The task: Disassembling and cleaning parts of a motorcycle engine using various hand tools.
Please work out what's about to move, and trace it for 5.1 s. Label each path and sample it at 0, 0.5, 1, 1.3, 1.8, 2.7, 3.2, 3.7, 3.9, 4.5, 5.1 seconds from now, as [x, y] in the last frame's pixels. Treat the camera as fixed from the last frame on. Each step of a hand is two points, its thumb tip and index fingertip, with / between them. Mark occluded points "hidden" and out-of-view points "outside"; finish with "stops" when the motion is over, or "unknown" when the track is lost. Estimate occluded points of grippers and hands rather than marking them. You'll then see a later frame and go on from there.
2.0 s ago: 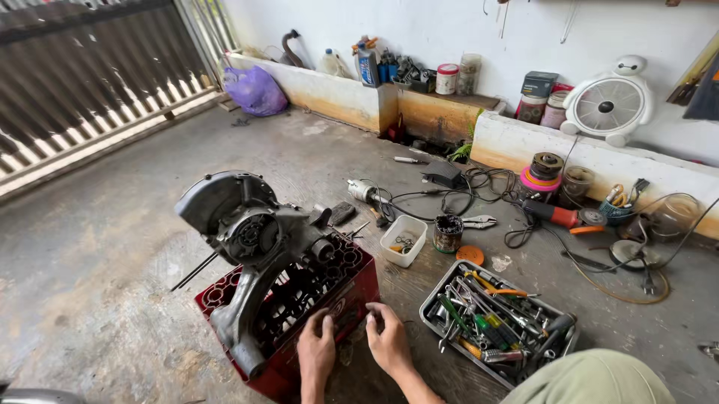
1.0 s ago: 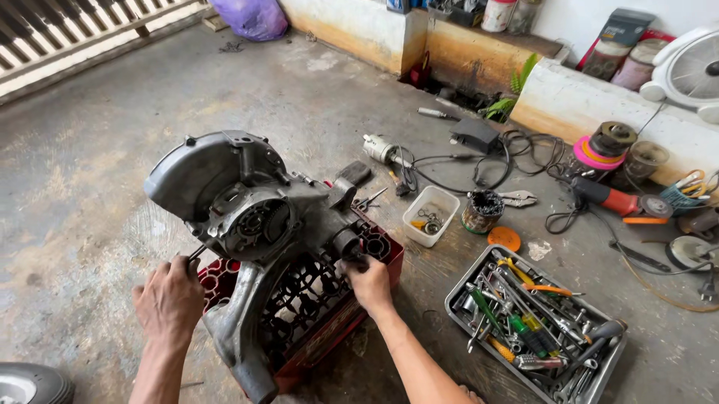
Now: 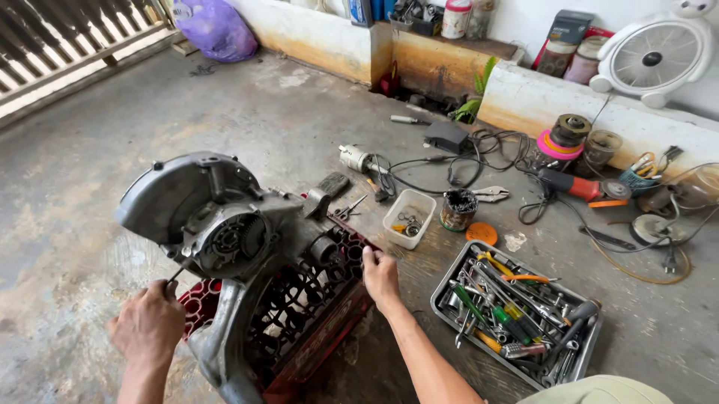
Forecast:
grey metal engine crankcase: [228, 247] [306, 246] stops
pair of screwdrivers with green and yellow handles: [509, 318] [509, 318] [509, 318] [509, 318] [509, 318] [559, 314] [582, 316] [551, 314] [550, 312] [552, 314] [553, 321]
dark green-handled screwdriver: [465, 299] [465, 299] [465, 299] [465, 299] [465, 299] [469, 297] [474, 294] [498, 289] [503, 285] [488, 284] [493, 297]
left hand: [167, 292]/[168, 294] [264, 266]/[248, 239] [435, 300]/[432, 279] [459, 290]/[456, 280] [469, 303]/[465, 303] [471, 302]/[455, 294] [480, 303]/[458, 292] [514, 305]/[478, 283] [519, 305]/[483, 280] [495, 293]/[471, 282] [491, 286]/[483, 273]
right hand: [369, 249]/[368, 269] [386, 316]/[385, 314] [498, 244]/[485, 239] [602, 242]/[585, 223] [598, 309]/[593, 299] [546, 326]/[560, 316] [565, 320]/[595, 313] [538, 321]/[562, 306] [540, 320]/[565, 305] [546, 326]/[571, 306] [553, 340]/[547, 312]

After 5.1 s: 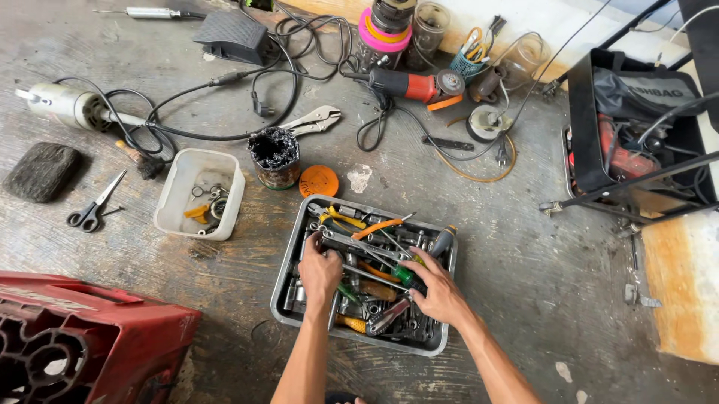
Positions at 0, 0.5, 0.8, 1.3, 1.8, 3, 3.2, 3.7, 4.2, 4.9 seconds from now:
left hand: [334, 253]/[322, 235] [324, 256]/[314, 248] [321, 259]/[311, 250] [333, 297]/[326, 284] [315, 349]/[307, 333] outside outside outside outside outside
right hand: [411, 294]/[399, 263] [429, 276]/[428, 249] [427, 272]/[424, 249] [436, 330]/[428, 314] [495, 342]/[482, 320] outside outside outside outside outside

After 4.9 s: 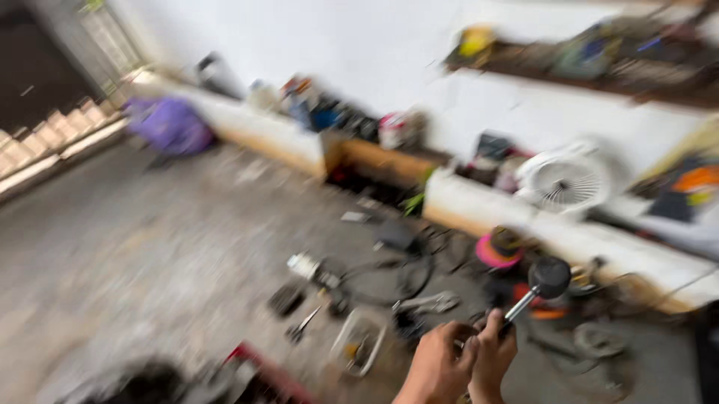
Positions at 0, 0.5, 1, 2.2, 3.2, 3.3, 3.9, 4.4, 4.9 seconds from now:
grey metal engine crankcase: [157, 387] [157, 387] [157, 387] outside outside outside outside outside outside
black rubber mallet: [535, 292] outside outside [148, 395] outside [229, 398] outside outside outside
left hand: [472, 341]/[474, 335] [275, 383]/[261, 341] [167, 402]/[105, 369] outside outside outside outside outside outside
right hand: [495, 311]/[483, 317] [413, 368]/[406, 380] outside [240, 389]/[242, 375] outside outside [253, 403]/outside outside outside

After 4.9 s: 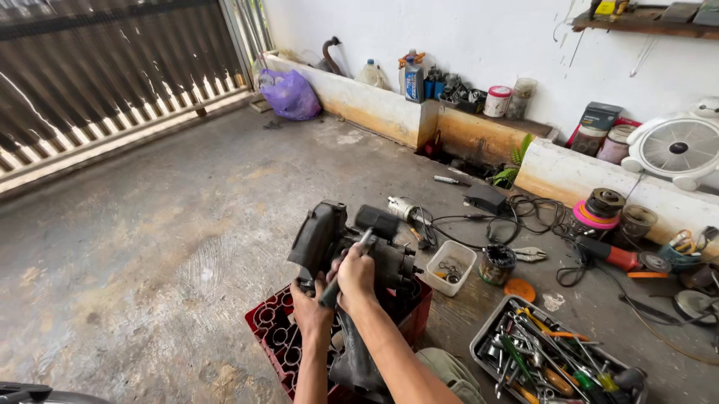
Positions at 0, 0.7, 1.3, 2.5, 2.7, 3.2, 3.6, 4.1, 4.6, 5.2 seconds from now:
black rubber mallet: [370, 231] [393, 223] [408, 205] [383, 218] [382, 221] [376, 217] [377, 216] [385, 219] [393, 215] [396, 215]
left hand: [317, 273]/[304, 277] [319, 271]/[298, 274] [305, 264]/[288, 267] [303, 263]/[284, 266] [292, 255]/[286, 266] [306, 220]/[305, 234] [306, 221]/[300, 225] [307, 224]/[310, 228] [309, 230]/[314, 258] [311, 223]/[319, 254]
right hand: [357, 244]/[340, 254] [386, 235]/[372, 244] [403, 225]/[396, 240] [364, 228]/[356, 230] [367, 230]/[362, 230] [366, 226]/[359, 233] [362, 228]/[353, 236] [366, 230]/[356, 239] [381, 227]/[371, 235] [374, 221]/[366, 227]

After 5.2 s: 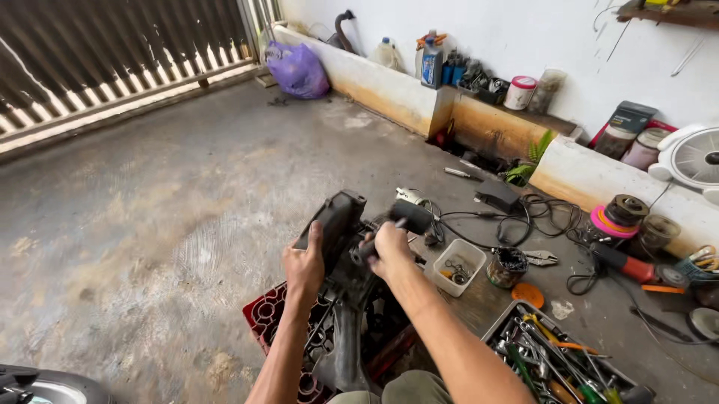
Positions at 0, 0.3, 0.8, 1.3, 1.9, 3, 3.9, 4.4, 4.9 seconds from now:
black rubber mallet: [407, 220] [381, 222] [392, 215] [412, 218] [383, 209] [377, 277] [347, 298] [330, 291] [416, 228]
left hand: [315, 228]/[322, 261] [318, 233]/[325, 264] [320, 231]/[330, 260] [322, 229]/[331, 257] [324, 228]/[332, 257] [307, 218]/[319, 235] [329, 214]/[328, 242] [323, 213]/[326, 241] [325, 218]/[329, 246]
right hand: [383, 225]/[373, 231] [380, 232]/[374, 240] [384, 229]/[372, 238] [389, 229]/[378, 239] [385, 225]/[380, 235] [362, 307]/[343, 336] [314, 335]/[293, 361] [308, 338]/[288, 356] [398, 249]/[382, 266]

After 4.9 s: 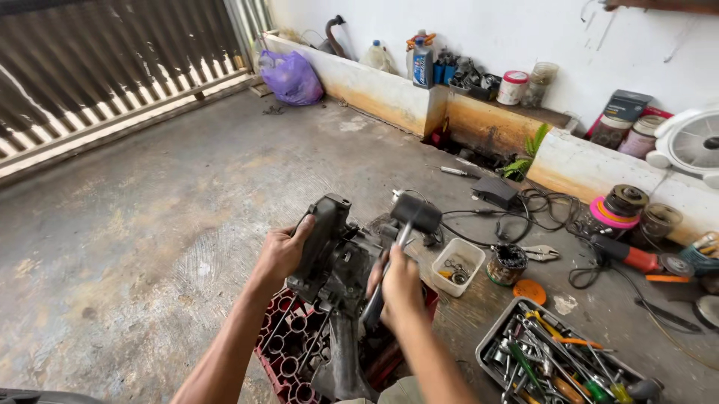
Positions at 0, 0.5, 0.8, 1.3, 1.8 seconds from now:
black rubber mallet: [409, 227] [382, 215] [374, 217] [369, 208] [382, 219]
right hand: [392, 248]/[376, 266] [372, 219]/[368, 224] [372, 220]/[366, 226] [367, 218]/[361, 226] [373, 230]/[364, 240]

